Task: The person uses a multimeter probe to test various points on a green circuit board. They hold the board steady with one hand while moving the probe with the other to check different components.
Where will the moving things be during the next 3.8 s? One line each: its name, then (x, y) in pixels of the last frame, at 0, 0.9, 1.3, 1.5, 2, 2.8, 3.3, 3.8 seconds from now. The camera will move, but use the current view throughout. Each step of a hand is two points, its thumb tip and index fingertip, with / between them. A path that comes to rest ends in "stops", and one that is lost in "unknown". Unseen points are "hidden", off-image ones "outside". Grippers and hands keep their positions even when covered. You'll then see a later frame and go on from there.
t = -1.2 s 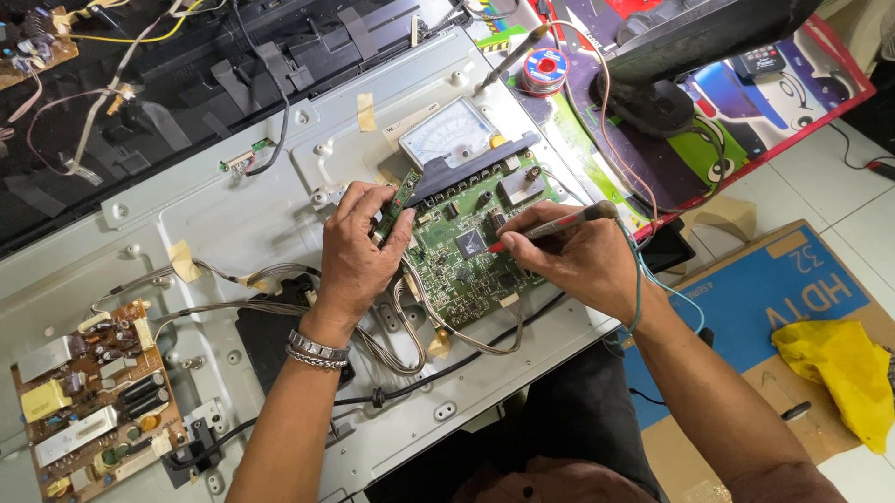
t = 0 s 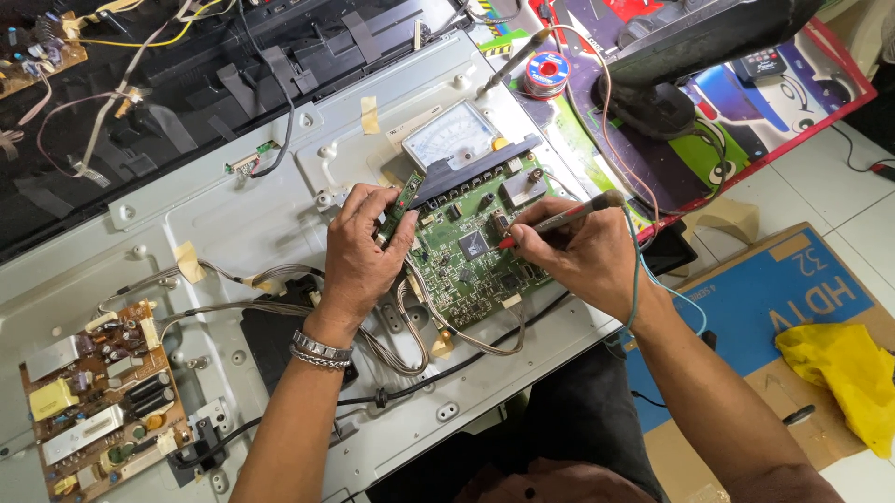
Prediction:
red multimeter probe: (561, 219) (554, 218) (553, 218) (551, 217) (544, 218) (548, 220) (584, 266) (581, 263)
right hand: (515, 226)/(511, 235) (508, 223)/(502, 215) (504, 221)/(497, 213) (502, 220)/(496, 214) (498, 224)/(492, 217) (498, 222)/(492, 216) (535, 256)/(527, 243) (534, 252)/(520, 249)

